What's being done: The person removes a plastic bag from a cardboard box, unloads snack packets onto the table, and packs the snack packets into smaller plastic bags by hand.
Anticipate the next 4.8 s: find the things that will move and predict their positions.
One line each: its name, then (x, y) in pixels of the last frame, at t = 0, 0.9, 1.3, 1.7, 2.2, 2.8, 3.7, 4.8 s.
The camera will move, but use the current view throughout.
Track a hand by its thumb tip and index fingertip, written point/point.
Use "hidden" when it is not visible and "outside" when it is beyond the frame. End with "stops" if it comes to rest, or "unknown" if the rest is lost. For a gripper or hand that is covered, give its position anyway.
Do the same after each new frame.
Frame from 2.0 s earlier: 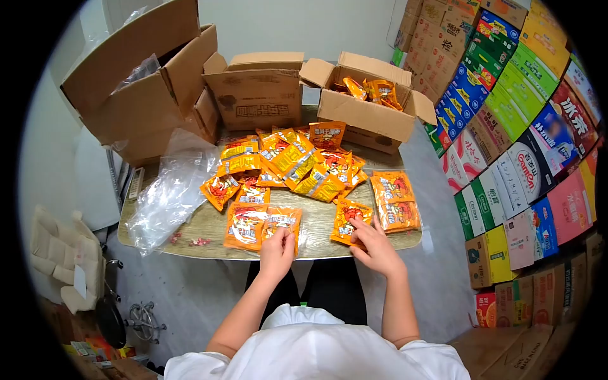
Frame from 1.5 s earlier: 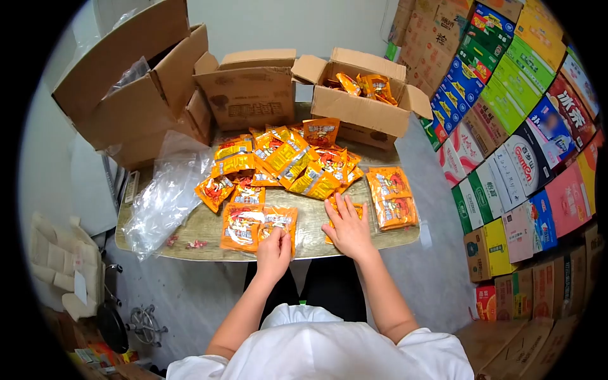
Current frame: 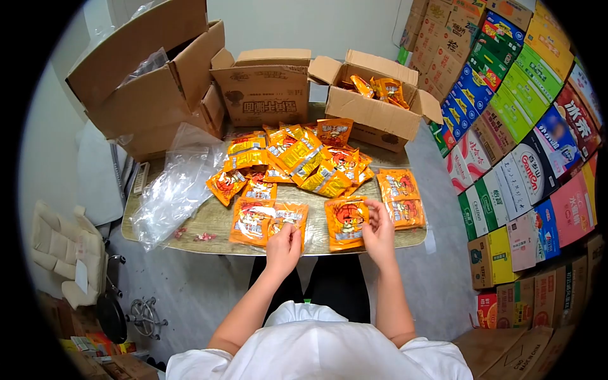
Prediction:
clear zip bag of snack packets: (269, 224) (267, 223) (267, 223) (266, 224) (266, 225) (263, 226) (266, 227) (310, 245)
orange snack packet: (347, 223) (336, 217) (332, 222) (316, 225) (305, 223) hidden hidden hidden
left hand: (298, 232)/(294, 237) (296, 230)/(294, 236) (298, 230)/(294, 236) (298, 229)/(295, 234) (304, 235)/(298, 238) (303, 235)/(299, 234) (305, 269)/(309, 232) (265, 212)/(287, 210)
right hand: (364, 224)/(364, 204) (331, 218)/(352, 191) (341, 221)/(340, 212) (324, 226)/(321, 216) (316, 231)/(316, 211) (296, 232)/(290, 222) (317, 227)/(306, 217) (338, 209)/(336, 205)

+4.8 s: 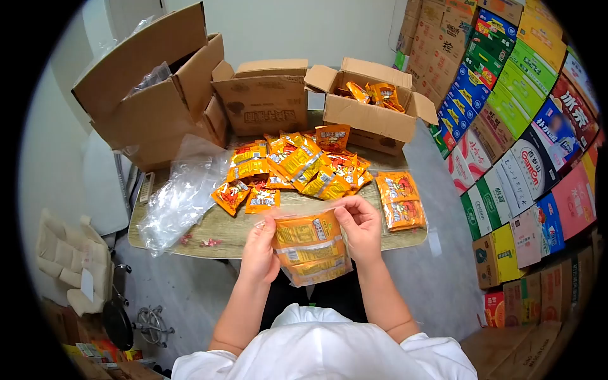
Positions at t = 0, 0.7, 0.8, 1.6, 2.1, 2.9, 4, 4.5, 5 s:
clear zip bag of snack packets: (310, 245) (309, 244) (309, 245) (312, 254) (318, 253) (328, 241) (311, 215) (331, 219) (320, 233)
left hand: (267, 215)/(288, 213) (270, 223)/(291, 223) (269, 223)/(291, 224) (311, 236)/(308, 231) (305, 240)/(303, 238) (286, 240)/(281, 239) (313, 253)/(307, 225) (291, 232)/(293, 220) (306, 241)/(304, 225)
right hand: (336, 210)/(333, 206) (339, 209)/(336, 209) (338, 210)/(335, 210) (320, 227)/(322, 229) (331, 228)/(333, 231) (364, 213)/(363, 216) (306, 245)/(321, 206) (346, 232)/(338, 214) (342, 235)/(333, 226)

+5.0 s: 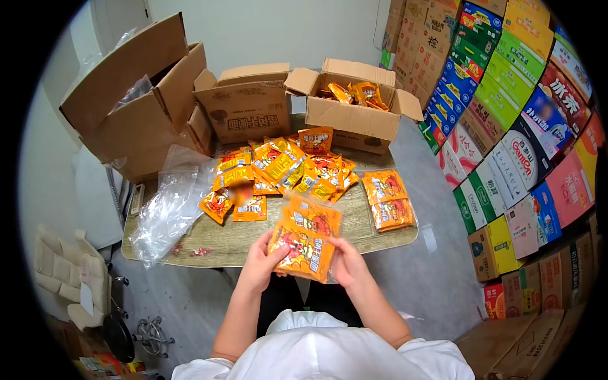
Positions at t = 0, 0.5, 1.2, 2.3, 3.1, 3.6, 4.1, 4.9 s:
clear zip bag of snack packets: (306, 237) (312, 238) (298, 232) (383, 196) (386, 193) (378, 181) stops
left hand: (291, 247)/(289, 230) (239, 226)/(247, 218) (295, 259)/(295, 236) (288, 247)/(288, 238) (282, 244)/(285, 240) (263, 241)/(267, 237) (198, 216)/(196, 215) (244, 249)/(242, 227)
right hand: (329, 238)/(319, 230) (326, 242)/(321, 231) (316, 261)/(318, 232) (381, 189)/(398, 173) (372, 230)/(393, 190) (356, 205)/(373, 173) (296, 227)/(298, 227) (314, 216)/(312, 204)

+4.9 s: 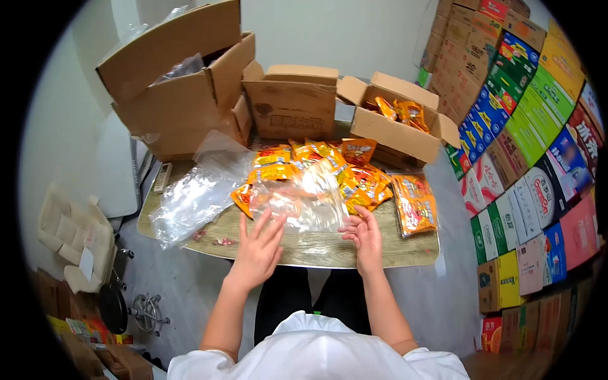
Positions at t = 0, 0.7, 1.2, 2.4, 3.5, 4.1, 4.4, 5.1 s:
clear zip bag: (300, 201) (311, 224) (306, 237) (281, 237) (284, 238) (285, 240) (288, 240) (291, 243)
orange snack packet: (348, 198) (348, 198) (348, 198) (343, 195) (343, 238) (345, 241) (347, 239) (333, 240)
left hand: (277, 247)/(280, 225) (292, 269)/(294, 250) (278, 264)/(279, 250) (294, 235)/(290, 243) (299, 232)/(297, 243) (299, 232)/(298, 244) (308, 233)/(302, 241) (324, 246)/(320, 251)
right hand: (352, 225)/(351, 213) (347, 227)/(350, 216) (341, 246)/(342, 245) (356, 202)/(363, 183) (341, 232)/(355, 210) (351, 241)/(349, 226) (359, 240)/(357, 222) (342, 243)/(341, 223)

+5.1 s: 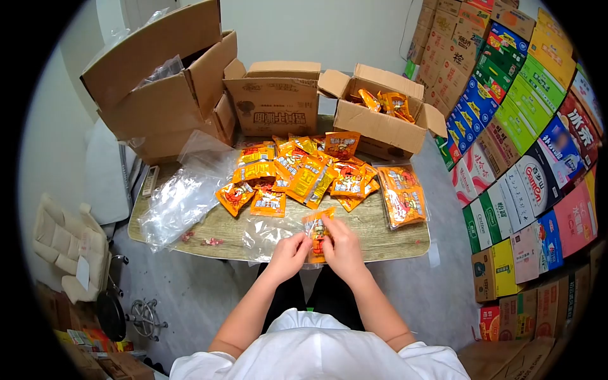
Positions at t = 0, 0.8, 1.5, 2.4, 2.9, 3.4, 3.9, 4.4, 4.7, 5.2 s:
orange snack packet: (318, 236) (296, 240) (295, 235) (296, 236) (296, 237) (296, 237) hidden hidden hidden hidden
orange snack packet: (349, 180) (348, 181) (345, 210) (336, 238) (335, 235) (326, 237) (320, 234) (298, 233) (296, 233) (285, 243)
left hand: (310, 241)/(307, 246) (299, 233)/(299, 243) (299, 234)/(298, 243) (299, 234)/(298, 243) (300, 232)/(298, 241) (306, 235)/(305, 243) (312, 238)/(309, 242) (319, 243)/(315, 246) (316, 239)/(314, 241) (317, 245)/(311, 247)
right hand: (327, 238)/(326, 218) (331, 213)/(333, 194) (358, 227)/(351, 204) (334, 243)/(352, 212) (341, 239)/(340, 221) (334, 239)/(331, 223) (327, 239)/(329, 217) (320, 250)/(315, 231) (317, 246)/(313, 236) (309, 249)/(307, 234)

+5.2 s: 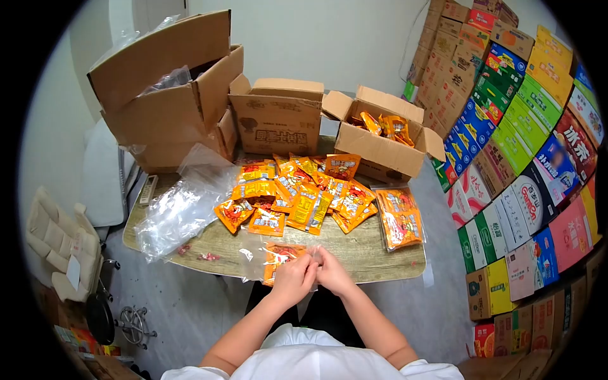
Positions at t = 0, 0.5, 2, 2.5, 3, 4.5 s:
clear zip bag: (279, 262) (279, 257) (297, 210) (302, 212) (330, 198) (270, 251)
left hand: (316, 265)/(310, 267) (310, 298)/(310, 258) (271, 218)/(265, 191) (286, 242)/(283, 220) (282, 247)/(280, 246) (305, 257)/(287, 248)
right hand: (307, 269)/(305, 254) (326, 273)/(318, 262) (325, 198)/(321, 193) (338, 193)/(336, 188) (372, 177)/(373, 177) (311, 232)/(304, 230)

